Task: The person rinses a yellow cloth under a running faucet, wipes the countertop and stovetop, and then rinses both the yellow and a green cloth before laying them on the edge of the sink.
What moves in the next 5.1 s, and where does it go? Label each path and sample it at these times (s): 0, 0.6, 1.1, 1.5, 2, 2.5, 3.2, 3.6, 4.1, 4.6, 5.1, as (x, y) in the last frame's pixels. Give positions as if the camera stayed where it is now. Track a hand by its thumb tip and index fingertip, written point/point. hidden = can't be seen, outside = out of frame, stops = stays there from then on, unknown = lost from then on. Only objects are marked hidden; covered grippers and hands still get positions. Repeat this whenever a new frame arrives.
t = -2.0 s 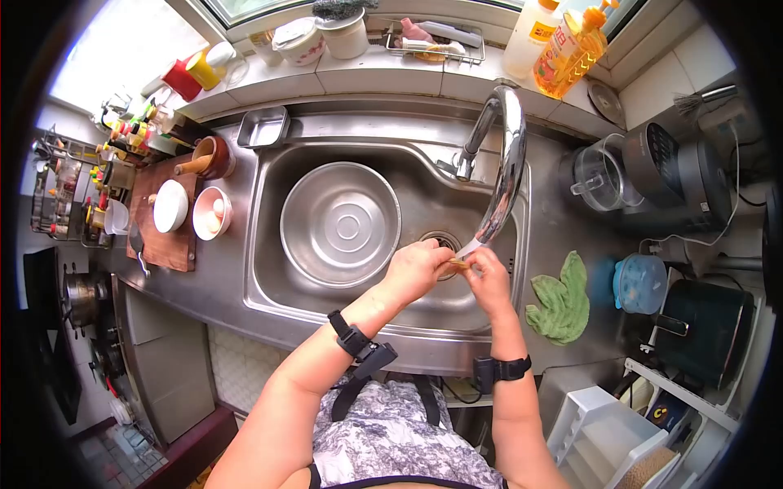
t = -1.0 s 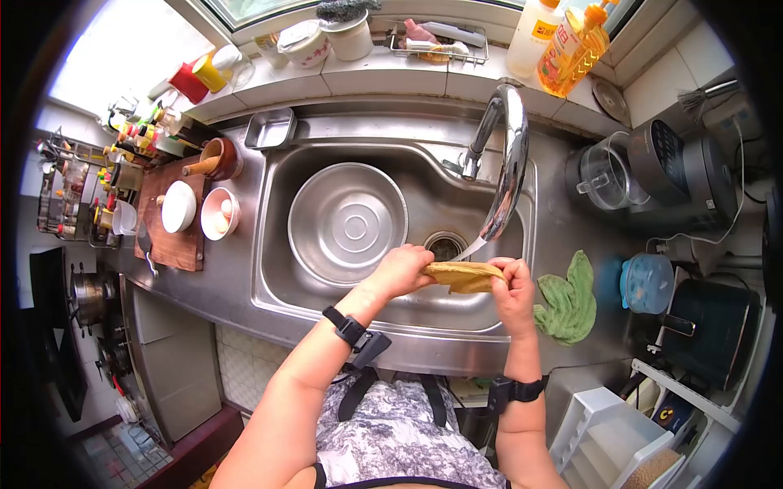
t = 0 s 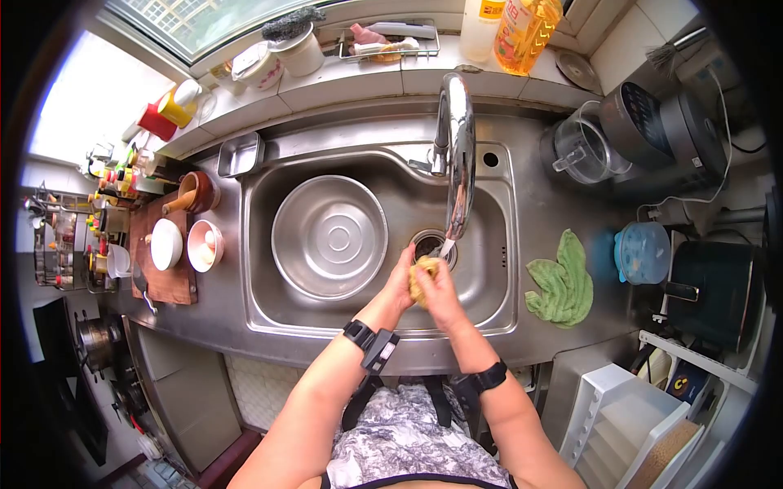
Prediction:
yellow cloth: (422, 276) (432, 292) (437, 262) (433, 281) (433, 278) (451, 268) (449, 262) (454, 263) (447, 252) (450, 286) (454, 270)
chrome gooseneck faucet: (461, 144) (461, 144) (461, 144) (461, 144) (461, 144) (461, 144) (461, 142) (454, 146) (460, 141) (452, 116) (452, 116)
left hand: (413, 245)/(424, 252) (422, 250)/(435, 255) (422, 238)/(437, 244) (422, 242)/(439, 249) (433, 248)/(444, 255) (446, 255)/(455, 254) (449, 258)/(458, 257) (454, 256)/(461, 256) (444, 250)/(459, 247) (465, 294)/(454, 294) (450, 269)/(459, 288)
right hand: (415, 270)/(420, 263) (434, 251)/(436, 255) (421, 252)/(428, 250) (437, 249)/(443, 256) (436, 304)/(434, 291) (455, 242)/(446, 236) (422, 191)/(429, 162) (418, 183)/(425, 153) (478, 212)/(464, 202) (435, 256)/(444, 259) (485, 239)/(450, 229)

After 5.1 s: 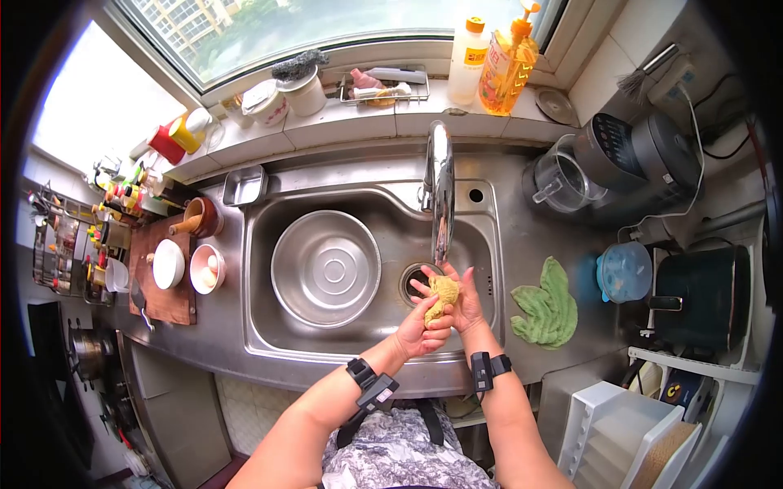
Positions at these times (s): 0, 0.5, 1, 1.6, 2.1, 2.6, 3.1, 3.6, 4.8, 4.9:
yellow cloth: (442, 296) hidden hidden (329, 329) (278, 299) (265, 295) (292, 292) (276, 279) (404, 203) (418, 213)
left hand: (438, 295)/(447, 312) (445, 330)/(438, 328) (432, 333)/(421, 328) (311, 323)/(328, 321) (257, 302)/(268, 298) (237, 285)/(251, 285) (256, 339)/(275, 334) (264, 270)/(279, 256) (309, 283)/(331, 275) (317, 286)/(339, 279)
right hand: (469, 266)/(438, 259) (424, 281)/(428, 295) (430, 284)/(428, 297) (349, 335)/(357, 296) (306, 294)/(306, 289) (286, 290)/(295, 281) (337, 265)/(316, 257) (289, 256)/(282, 258) (411, 225)/(407, 207) (430, 233)/(427, 216)

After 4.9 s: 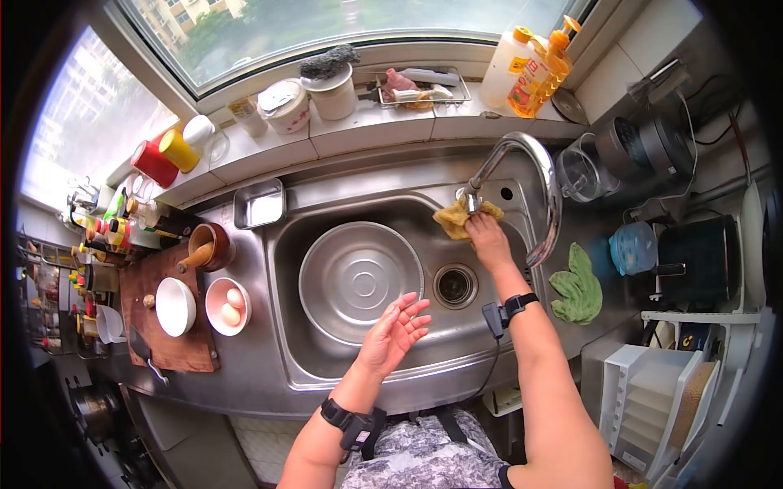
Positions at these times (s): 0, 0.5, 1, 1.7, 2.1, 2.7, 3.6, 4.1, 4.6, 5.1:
yellow cloth: (461, 216) (517, 192) (561, 233) (565, 236) (556, 240) (523, 346) (310, 397) (247, 364) (227, 377) (177, 393)
left hand: (396, 307)/(414, 295) (453, 315)/(466, 304) (497, 330)/(510, 319) (519, 328)/(530, 323) (517, 327)/(528, 321) unknown
right hand: (475, 234)/(470, 219) (478, 187)/(479, 162) (547, 232)/(560, 217) (544, 229)/(560, 210) (539, 242)/(542, 222) (492, 374)/(492, 355) (325, 435)/(304, 420) (259, 398)/(240, 387) (230, 400)/(219, 381) (185, 414)/(173, 400)

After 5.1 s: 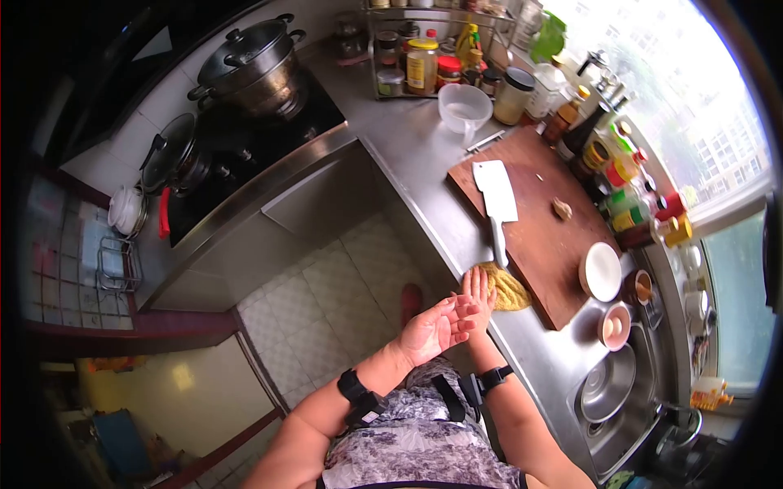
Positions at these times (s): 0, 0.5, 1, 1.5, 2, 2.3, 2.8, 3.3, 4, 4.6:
yellow cloth: (500, 287) (416, 165) (402, 116) (325, 141) (324, 111) (322, 92) (320, 134) (299, 149) (171, 244) (150, 255)
left hand: (449, 301)/(469, 298) (381, 168)/(398, 167) (316, 150)/(334, 146) (274, 137)/(289, 132) (283, 123)/(299, 118) (280, 129)/(294, 124) (273, 128)/(289, 122) (233, 169)/(245, 160) (150, 243)/(161, 234) (125, 243)/(131, 236)
right hand: (456, 295)/(470, 272) (379, 180)/(389, 156) (369, 118)/(384, 104) (299, 168)/(298, 150) (305, 125)/(304, 110) (303, 103)/(305, 90) (315, 157)/(308, 143) (278, 183)/(280, 162) (168, 274)/(163, 260) (150, 279)/(144, 271)

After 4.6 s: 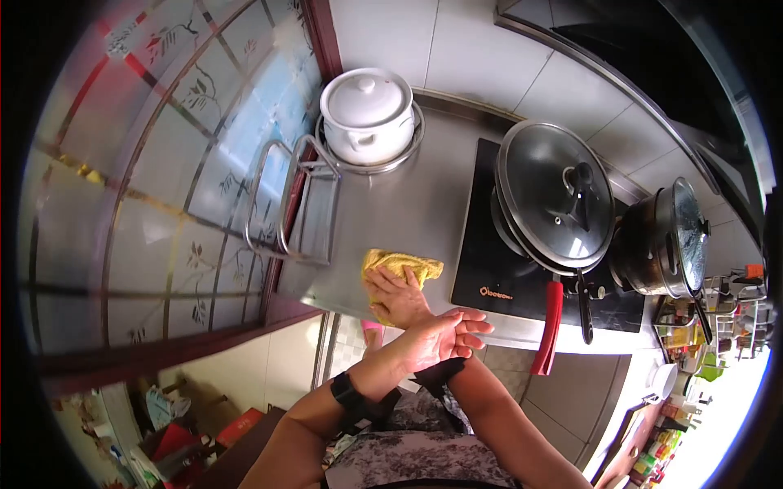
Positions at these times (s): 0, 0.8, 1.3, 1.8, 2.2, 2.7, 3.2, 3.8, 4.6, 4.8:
yellow cloth: (401, 271) (490, 148) (470, 191) (511, 277) (550, 298) (567, 309) (610, 286) (599, 211) (606, 213) (600, 237)
left hand: (457, 312)/(482, 315) (396, 233)/(419, 235) (424, 251)/(449, 259) (477, 291)/(498, 301) (525, 320)/(539, 328) (555, 341)/(562, 345) (581, 335)/(585, 340) (571, 321)/(579, 323) (571, 326)/(578, 332) (572, 344)/(578, 355)
right hand: (375, 307)/(366, 281) (466, 140)/(482, 128) (444, 198)/(461, 181) (488, 273)/(510, 258) (532, 306)/(541, 290) (550, 325)/(555, 303) (604, 291)/(604, 276) (583, 214)/(582, 201) (584, 215)/(595, 203) (569, 240)/(585, 222)

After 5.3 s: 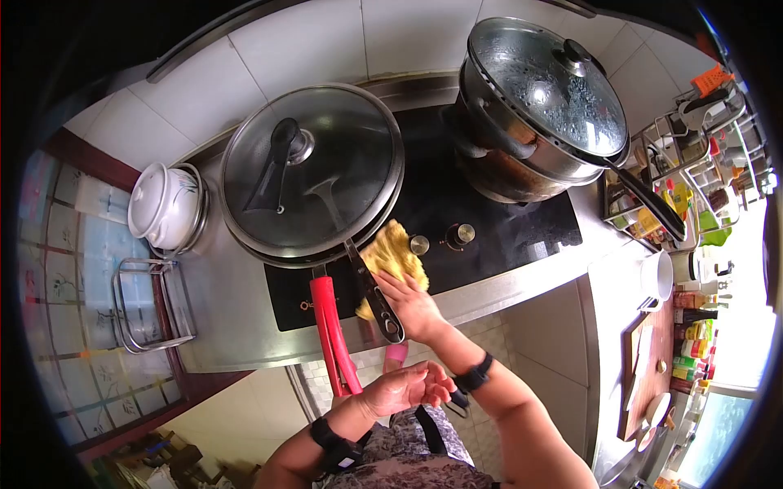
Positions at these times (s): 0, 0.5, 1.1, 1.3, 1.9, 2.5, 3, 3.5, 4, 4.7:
yellow cloth: (391, 259) (479, 195) (442, 240) (458, 269) (565, 215) (605, 253) (611, 394) (606, 414) (606, 456) outside
left hand: (420, 368)/(441, 377) (432, 365)/(452, 376) (447, 374)/(467, 386) (453, 372)/(473, 383) (598, 297)/(607, 302) (612, 318)/(619, 322) (600, 410)/(604, 413) (612, 480)/(612, 483) outside outside
right hand: (386, 314)/(375, 290) (461, 201)/(457, 182) (440, 267)/(441, 246) (454, 291)/(460, 270) (547, 227)/(546, 208) (599, 260)/(606, 248) (605, 396)/(615, 389) (597, 418)/(608, 408) (597, 460)/(608, 453) outside

